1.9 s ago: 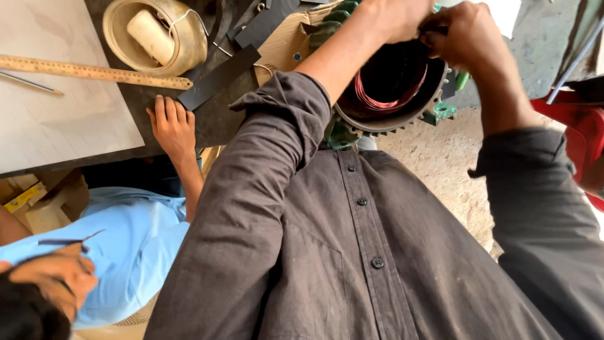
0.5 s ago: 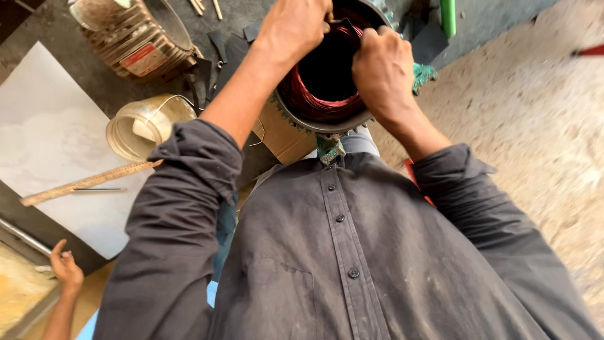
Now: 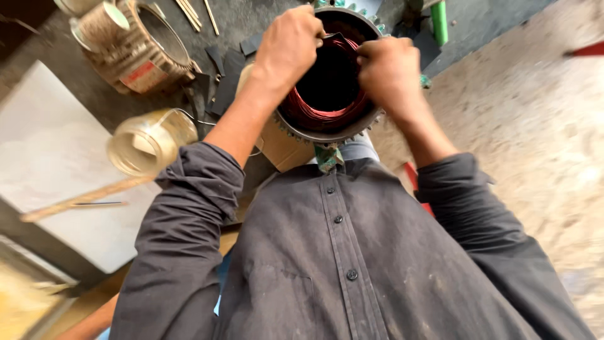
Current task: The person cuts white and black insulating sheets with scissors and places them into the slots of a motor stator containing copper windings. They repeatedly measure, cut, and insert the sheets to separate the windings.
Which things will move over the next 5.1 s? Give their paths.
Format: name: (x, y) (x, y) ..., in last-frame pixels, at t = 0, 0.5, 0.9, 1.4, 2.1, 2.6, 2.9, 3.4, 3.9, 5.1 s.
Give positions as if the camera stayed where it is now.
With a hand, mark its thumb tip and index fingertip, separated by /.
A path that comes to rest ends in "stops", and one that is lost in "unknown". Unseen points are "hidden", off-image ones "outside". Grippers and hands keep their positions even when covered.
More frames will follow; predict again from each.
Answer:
narrow black insulating strip: (335, 38) (303, 87) (303, 87) (303, 87) (303, 87) (344, 70) (342, 63) (336, 46) (343, 37) hidden
left hand: (320, 37)/(320, 32) (258, 176)/(256, 173) (280, 177)/(278, 175) (286, 177)/(280, 176) (338, 113)/(339, 107) (320, 52)/(324, 59) (328, 53)/(322, 53) (326, 46)/(322, 44) (337, 34)/(340, 28) outside
right hand: (366, 60)/(361, 56) (378, 143)/(373, 132) (386, 109)/(397, 112) (382, 107)/(392, 107) (357, 105)/(376, 104) (357, 102)/(368, 102) (361, 87)/(374, 79) (351, 48)/(340, 40) (354, 36)/(349, 32) (326, 43)/(336, 39)

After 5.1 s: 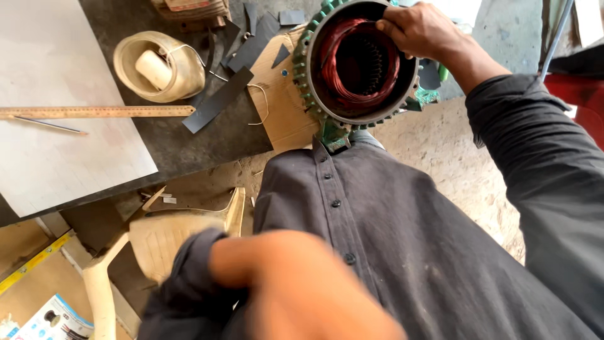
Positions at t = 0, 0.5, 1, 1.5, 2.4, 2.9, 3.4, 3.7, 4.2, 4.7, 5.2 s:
narrow black insulating strip: hidden (375, 47) (404, 44) (364, 102) (267, 50) (262, 48) stops
left hand: (383, 288)/(412, 290) (339, 137)/(340, 137) (241, 163)/(246, 165) (338, 95)/(329, 70) (258, 17)/(261, 22) (257, 69)/(252, 75) (294, 113)/(291, 112) (299, 115)/(298, 113) (298, 114)/(297, 111) (361, 12)/outside (382, 3)/outside
right hand: (379, 22)/(384, 26) (393, 46)/(401, 44) (419, 25)/(431, 22) (385, 92)/(387, 106) (413, 89)/(412, 107) (476, 24)/(465, 40) (428, 1)/(427, 29) outside/(435, 22) outside (503, 2)/outside (441, 60)/(441, 59)

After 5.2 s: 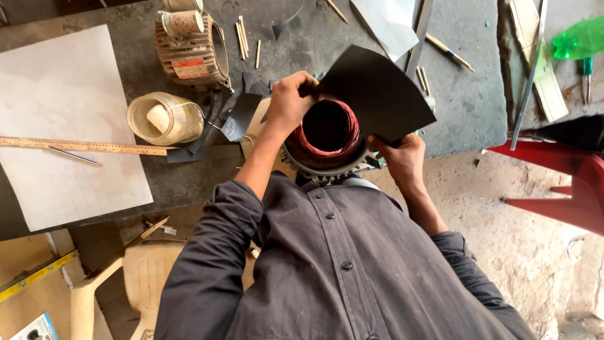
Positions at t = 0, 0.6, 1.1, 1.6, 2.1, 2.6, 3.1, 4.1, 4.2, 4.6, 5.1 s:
large black insulating sheet: (377, 93) (348, 97) (349, 108) (330, 114) (324, 114) (327, 109) (337, 95) (306, 122) (302, 124) (279, 108) (299, 97)
left hand: (322, 94)/(317, 85) (317, 104)/(316, 98) (306, 86)/(312, 84) (306, 90)/(312, 77) (323, 88)/(318, 84) (325, 80)/(329, 71) (325, 79)/(319, 78) (306, 155)/(307, 163) (296, 161)/(302, 164) (281, 152)/(290, 151) (298, 133)/(294, 120)
right hand: (372, 138)/(373, 137) (355, 123)/(363, 127) (351, 117)/(366, 123) (346, 126)/(353, 124) (348, 126)/(360, 122) (349, 126)/(361, 125) (396, 102)/(405, 106) (394, 112)/(397, 111) (380, 119)/(386, 117) (324, 154)/(322, 157) (353, 141)/(353, 141)

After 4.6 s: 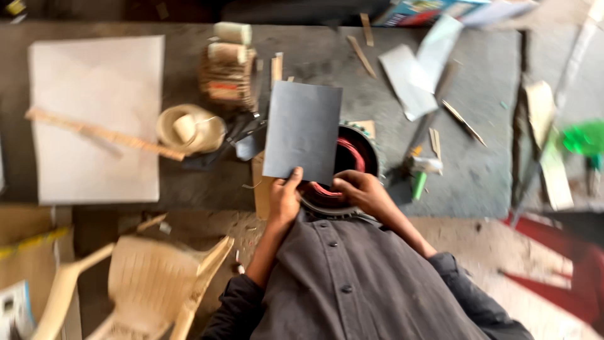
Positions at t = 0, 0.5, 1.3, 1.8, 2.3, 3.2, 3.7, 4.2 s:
large black insulating sheet: (303, 131) (339, 125) (369, 117) (419, 166) (412, 152) (443, 166) (417, 136) (421, 157)
left hand: (298, 170)/(307, 171) (318, 156)/(316, 143) (360, 151)/(360, 143) unknown
right hand: (338, 180)/(336, 182) (369, 173)/(368, 173) (382, 185)/(379, 182) (404, 201)/(398, 197) (411, 212)/(404, 207) (422, 222)/(429, 218) (409, 209)/(423, 203) (411, 200)/(413, 188)

